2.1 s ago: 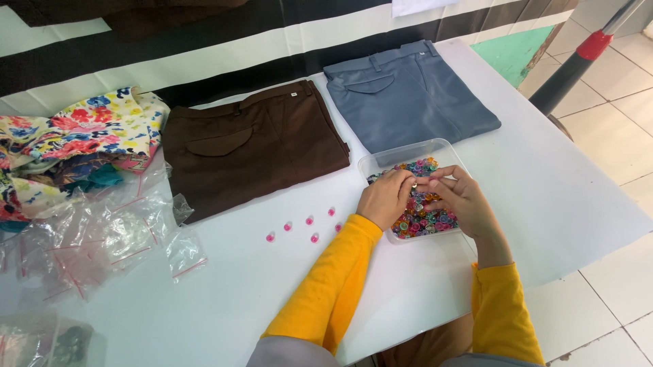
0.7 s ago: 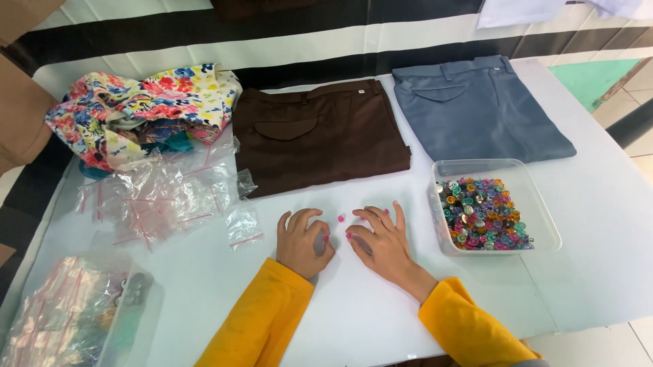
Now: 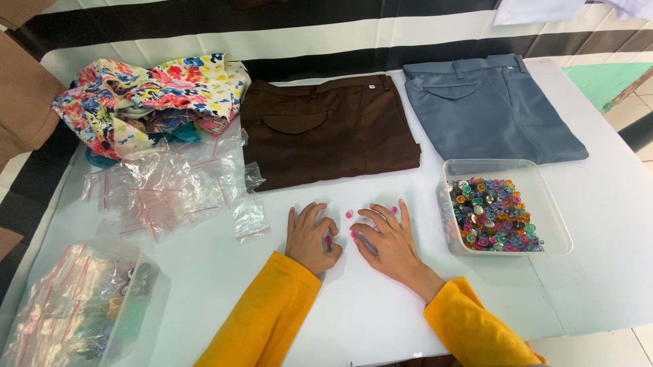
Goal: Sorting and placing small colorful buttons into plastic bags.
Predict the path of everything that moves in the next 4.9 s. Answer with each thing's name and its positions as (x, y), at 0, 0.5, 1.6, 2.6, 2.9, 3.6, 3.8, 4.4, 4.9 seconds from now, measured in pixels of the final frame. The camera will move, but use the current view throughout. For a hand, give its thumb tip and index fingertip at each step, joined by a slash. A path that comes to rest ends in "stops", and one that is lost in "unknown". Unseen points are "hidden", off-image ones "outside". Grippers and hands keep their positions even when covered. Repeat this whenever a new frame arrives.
pink button: hidden hidden hidden hidden hidden hidden hidden (503, 202) (350, 218)
pink button: hidden hidden hidden hidden hidden hidden hidden (484, 197) (320, 232)
left hand: (335, 246)/(333, 237) (345, 243)/(348, 234) (471, 230)/(474, 196) (492, 220)/(485, 214) (493, 220)/(486, 205) (500, 210)/(504, 188) (500, 196)/(495, 194) (487, 199)/(494, 192) (326, 238)/(322, 232)
right hand: (355, 237)/(354, 231) (384, 253)/(381, 243) (479, 245)/(485, 209) (508, 218)/(498, 214) (512, 216)/(500, 212) (517, 206)/(506, 198) (525, 206)/(517, 194) (508, 207)/(495, 196) (353, 227)/(349, 221)

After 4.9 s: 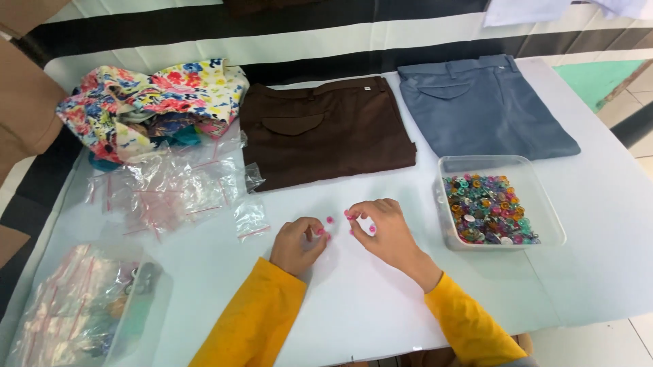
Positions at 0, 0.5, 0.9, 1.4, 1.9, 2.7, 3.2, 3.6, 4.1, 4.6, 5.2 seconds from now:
small clear zip bag: (251, 217) (251, 217) (251, 217) (251, 217) (251, 217) (251, 217) (251, 217) (251, 217) (248, 219) (252, 223) (291, 219)
pink button: (349, 215) (307, 221) stops
pink button: (320, 230) (303, 239) stops
left hand: (326, 235)/(322, 230) (304, 245)/(304, 235) (304, 238)/(304, 235) (311, 247)/(307, 235) (313, 245)/(306, 229) (315, 251)/(310, 237) (309, 248)/(307, 236) (285, 279)/(283, 262) (236, 251)/(232, 231) (248, 247)/(245, 246) (299, 247)/(290, 247)
right hand: (352, 224)/(348, 218) (310, 225)/(307, 221) (308, 224)/(305, 217) (325, 242)/(325, 231) (324, 239)/(323, 230) (340, 235)/(337, 226) (335, 233)/(333, 226) (290, 283)/(289, 278) (243, 249)/(234, 226) (248, 243)/(242, 236) (303, 241)/(296, 240)

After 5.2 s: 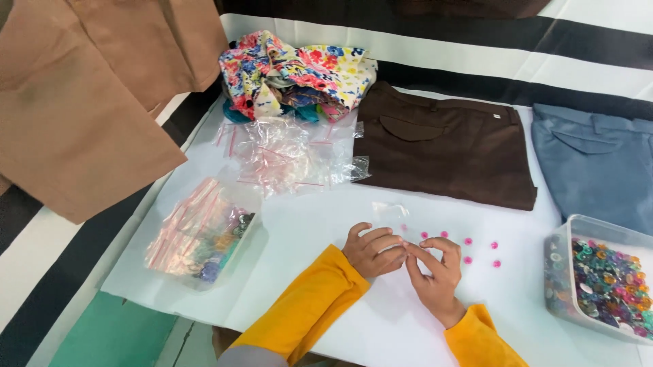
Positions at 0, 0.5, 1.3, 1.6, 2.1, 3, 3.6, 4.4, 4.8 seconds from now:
small clear zip bag: (390, 220) (412, 217) (410, 224) (409, 220) (403, 219) (390, 204) (409, 224) (379, 195) (374, 208)
left hand: (406, 252)/(400, 249) (420, 241)/(425, 214) (414, 234)/(413, 207) (407, 229)/(411, 209) (403, 241)/(406, 202) (400, 220)/(391, 182) (418, 246)/(415, 206) (376, 192)/(379, 178) (360, 190)/(389, 186)
right hand: (412, 248)/(408, 245) (424, 236)/(425, 227) (423, 237)/(424, 225) (400, 241)/(403, 227) (410, 234)/(404, 230) (395, 248)/(386, 241) (423, 237)/(421, 224) (432, 229)/(426, 209) (417, 246)/(405, 227)

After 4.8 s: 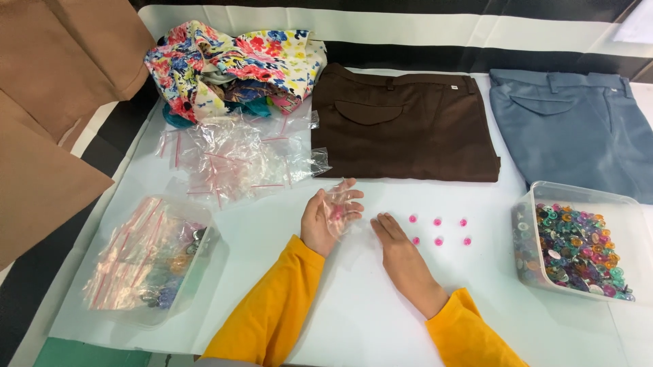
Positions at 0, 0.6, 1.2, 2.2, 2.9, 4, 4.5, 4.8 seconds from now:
small clear zip bag: (338, 207) (379, 245) (376, 259) (348, 216) (349, 209) (380, 229) (394, 219) (419, 221)
left hand: (320, 190)/(351, 181) (382, 234)/(396, 227) (383, 237)/(400, 237) (319, 196)/(355, 182) (345, 197)/(355, 177) (394, 249)/(385, 208) (405, 236)/(393, 200) (429, 238)/(422, 201)
right hand: (387, 240)/(373, 222) (411, 224)/(415, 220) (389, 234)/(386, 229) (368, 241)/(358, 244) (408, 241)/(395, 212) (408, 222)/(401, 212) (431, 249)/(416, 236) (455, 229)/(452, 224)

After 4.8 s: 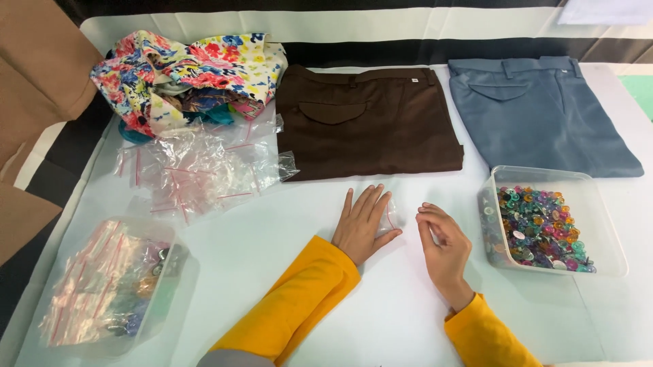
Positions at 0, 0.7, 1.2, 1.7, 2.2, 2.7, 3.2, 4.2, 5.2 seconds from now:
small clear zip bag: (388, 215) (398, 220) (380, 204) (402, 221) (402, 233) (386, 229) (407, 218) (400, 210) (405, 212)
pink button: hidden hidden hidden (426, 213) (411, 223) hidden hidden hidden hidden
left hand: (399, 231)/(389, 195) (413, 238)/(401, 200) (396, 217)/(379, 186) (409, 238)/(402, 201) (419, 250)/(408, 213) (406, 239)/(394, 208) (391, 218)/(396, 216) (389, 227)/(388, 220) (396, 239)/(394, 220)
right hand: (421, 219)/(417, 216) (418, 221)/(413, 220) (421, 233)/(406, 212) (423, 220)/(426, 211) (412, 226)/(416, 218) (395, 238)/(390, 230) (430, 218)/(443, 196) (394, 232)/(391, 222) (401, 227)/(398, 223)

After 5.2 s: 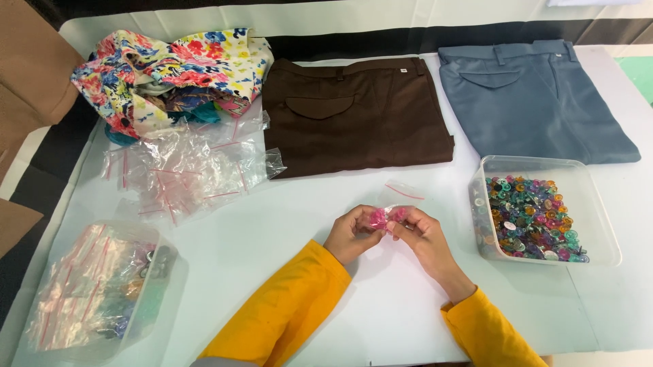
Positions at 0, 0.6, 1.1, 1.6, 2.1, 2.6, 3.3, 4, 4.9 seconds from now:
small clear zip bag: (394, 208) (388, 215) (389, 215) (390, 213) (389, 217) (396, 217) (394, 217) (394, 211) (387, 219)
left hand: (387, 236)/(384, 217) (386, 235)/(381, 217) (386, 239)/(382, 218) (388, 243)/(382, 217) (386, 241)/(381, 218) (386, 225)/(383, 218) (379, 220)/(380, 224) (384, 223)/(385, 214) (386, 236)/(385, 218)
right hand: (390, 224)/(387, 219) (395, 225)/(389, 221) (390, 227)/(387, 220) (391, 225)/(388, 217) (388, 227)/(385, 218) (396, 221)/(393, 218) (393, 222)/(389, 215) (400, 217)/(396, 208) (392, 221)/(389, 216)

